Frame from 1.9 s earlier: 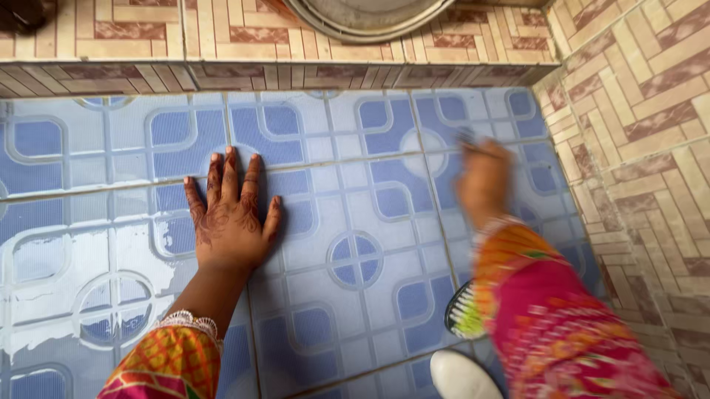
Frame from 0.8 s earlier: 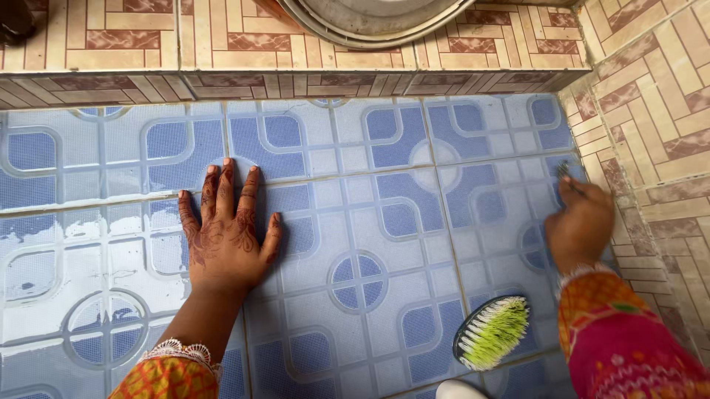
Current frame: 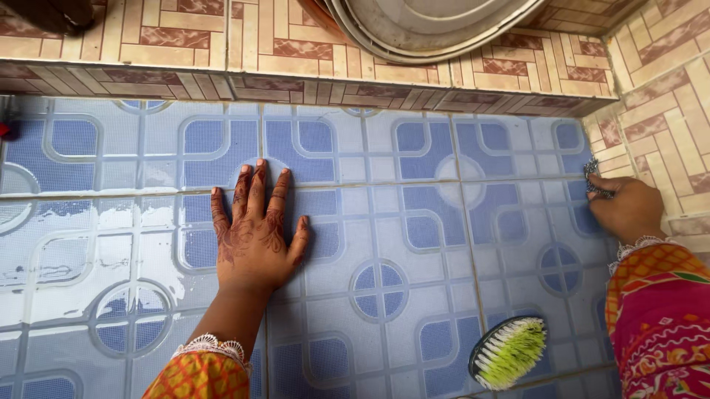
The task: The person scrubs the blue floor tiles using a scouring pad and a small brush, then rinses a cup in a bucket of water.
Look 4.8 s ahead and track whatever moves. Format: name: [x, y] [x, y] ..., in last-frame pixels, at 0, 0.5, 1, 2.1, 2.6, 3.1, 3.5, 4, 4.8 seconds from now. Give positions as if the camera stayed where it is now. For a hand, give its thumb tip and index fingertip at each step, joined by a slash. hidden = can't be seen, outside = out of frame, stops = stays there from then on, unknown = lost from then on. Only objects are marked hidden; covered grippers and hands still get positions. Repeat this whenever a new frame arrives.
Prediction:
steel wool scouring pad: [592, 177] [573, 185] [498, 210] outside [218, 386] [158, 385] [175, 363] [356, 288] [300, 275]
left hand: [303, 220]/[281, 170] [301, 223]/[278, 172] [292, 221]/[268, 170] outside/[130, 392] outside outside outside outside/[95, 389] outside/[111, 351]
right hand: [587, 196]/[593, 183] [569, 206]/[573, 187] [501, 236]/[493, 203] [231, 355]/[202, 348] [255, 361]/[243, 355] [191, 372]/[185, 345] [207, 343]/[203, 329] [339, 292]/[360, 277] [314, 313]/[291, 275]

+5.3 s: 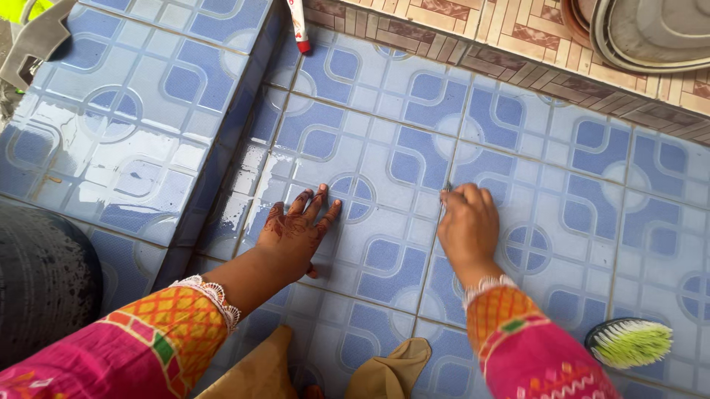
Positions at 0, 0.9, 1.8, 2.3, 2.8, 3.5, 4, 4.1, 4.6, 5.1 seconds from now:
steel wool scouring pad: [448, 188] hidden [456, 262] [501, 280] [483, 142] [321, 143] [192, 41] [216, 10] stops
left hand: [312, 276]/[338, 202] [316, 269]/[339, 195] [327, 224]/[334, 187] [689, 318]/[517, 191] unknown
right hand: [451, 204]/[442, 197] [439, 242]/[430, 231] [470, 259]/[464, 214] outside unknown

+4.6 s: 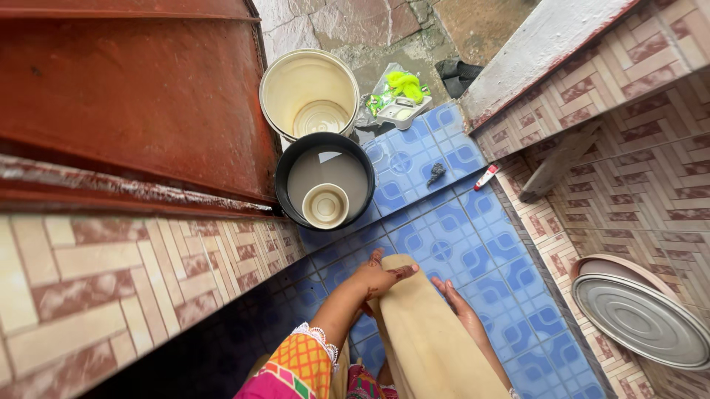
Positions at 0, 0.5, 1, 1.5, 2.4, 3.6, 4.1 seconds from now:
left hand: [416, 269]/[374, 251] [436, 326]/[420, 277] outside/[397, 353] outside [315, 381]/[326, 371] outside/[360, 387] outside/[329, 381]
right hand: [449, 283]/[432, 277] [496, 342]/[466, 318] outside outside unknown

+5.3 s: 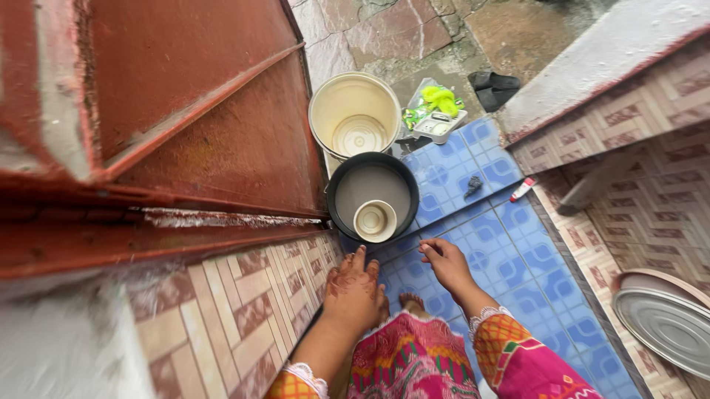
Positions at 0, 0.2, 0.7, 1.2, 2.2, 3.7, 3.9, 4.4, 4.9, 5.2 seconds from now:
cream plastic cup: [375, 221] [375, 221] [375, 221] [375, 221] [364, 205] [377, 192] [378, 192] [383, 195] [379, 192] [403, 197]
left hand: [381, 288]/[373, 261] [380, 285]/[371, 262] [367, 221]/[351, 201] [361, 212]/[346, 199] [358, 212]/[344, 202] [357, 211]/[344, 203] [357, 212]/[344, 203] [358, 214]/[345, 203] [363, 216]/[349, 202] [376, 209]/[362, 194]
right hand: [425, 247]/[421, 244] [410, 241]/[408, 235] [402, 231]/[397, 208] [390, 217]/[374, 207] [377, 195]/[390, 194] [384, 212]/[377, 207] [384, 213]/[377, 210] [387, 215]/[380, 212] [385, 208]/[383, 204] [404, 223]/[403, 218]

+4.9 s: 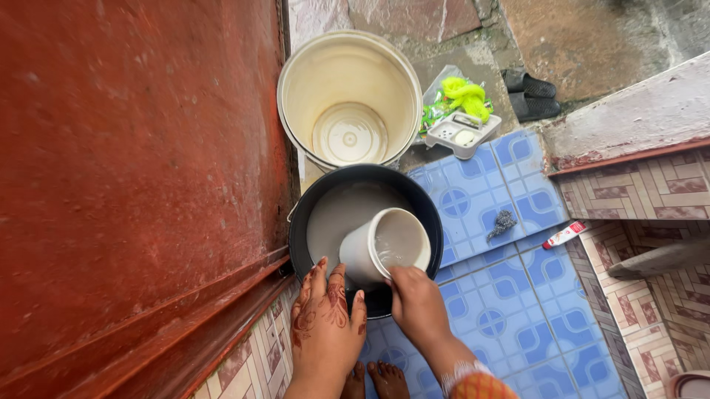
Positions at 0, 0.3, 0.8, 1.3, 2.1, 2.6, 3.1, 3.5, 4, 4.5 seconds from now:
cream plastic cup: [386, 246] [451, 301] outside hidden hidden hidden hidden hidden hidden hidden
left hand: [359, 296]/[338, 264] [386, 297]/[364, 263] outside unknown
right hand: [394, 280]/[391, 273] [438, 345]/[438, 336] outside outside unknown

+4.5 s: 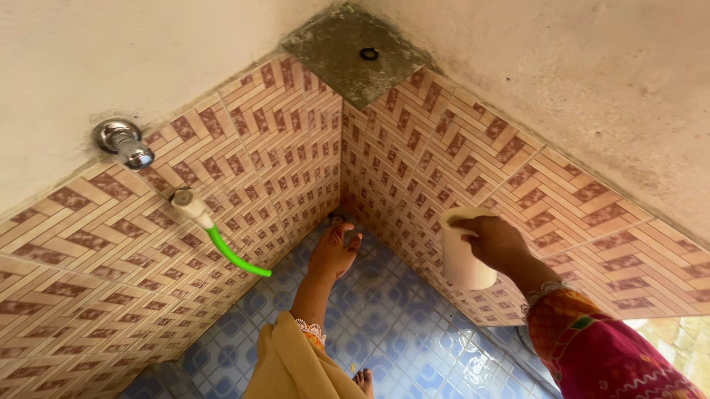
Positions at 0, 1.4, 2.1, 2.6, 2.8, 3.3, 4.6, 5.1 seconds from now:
cream plastic cup: [468, 248] [438, 260] [470, 275] [479, 285] [486, 292] [501, 288] [508, 320] [495, 318]
left hand: [358, 235]/[349, 226] [356, 250]/[349, 237] [378, 261]/[381, 228] [372, 255]/[372, 219] [362, 254]/[364, 214] [327, 244]/[319, 204] [394, 236]/[381, 223] [411, 243]/[416, 242]
right hand: [465, 236]/[452, 222] [445, 264]/[436, 251] [475, 279]/[463, 269] [485, 286]/[473, 277] [495, 295]/[485, 284] [510, 290]/[506, 283] [520, 306]/[499, 285] [492, 301]/[475, 286]

